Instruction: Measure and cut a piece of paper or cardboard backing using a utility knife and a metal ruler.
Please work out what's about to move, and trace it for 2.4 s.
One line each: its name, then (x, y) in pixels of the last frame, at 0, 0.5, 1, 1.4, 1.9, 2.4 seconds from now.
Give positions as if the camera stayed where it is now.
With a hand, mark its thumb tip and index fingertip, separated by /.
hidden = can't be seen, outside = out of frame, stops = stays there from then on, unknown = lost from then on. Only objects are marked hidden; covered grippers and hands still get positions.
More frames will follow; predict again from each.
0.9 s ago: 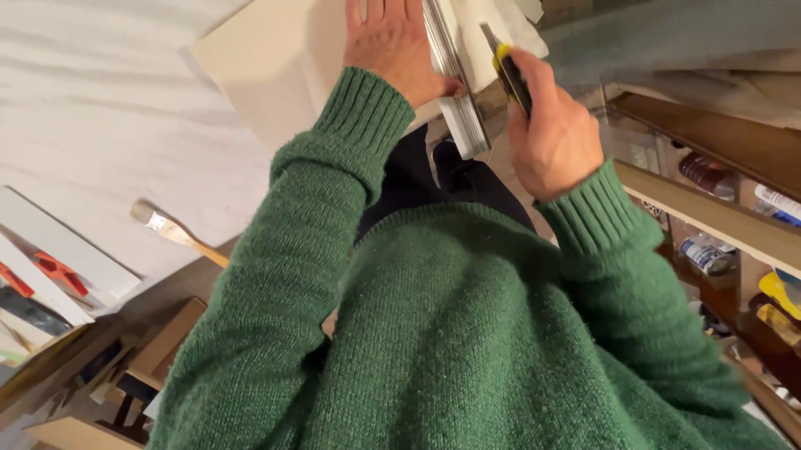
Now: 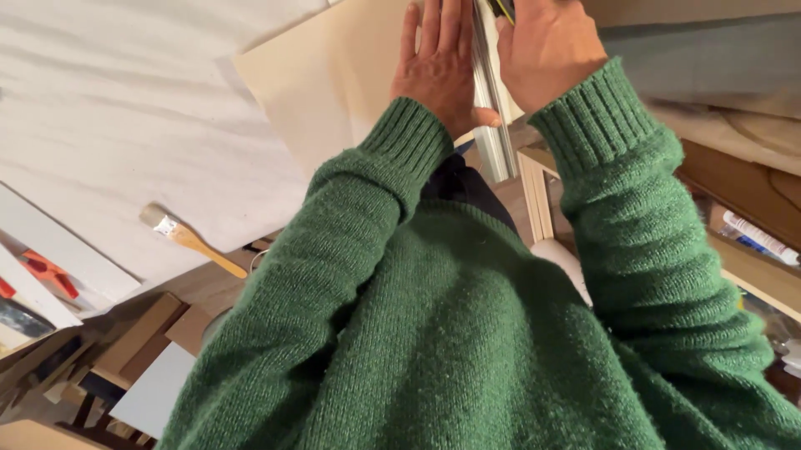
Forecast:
yellow and black utility knife: (504, 8) (519, 75) (555, 174) (532, 51) outside (523, 98)
right hand: (518, 23)/outside (524, 105)/(519, 55) (558, 196)/(556, 163) (534, 85)/(540, 36) (510, 8)/outside (540, 116)/(530, 90)

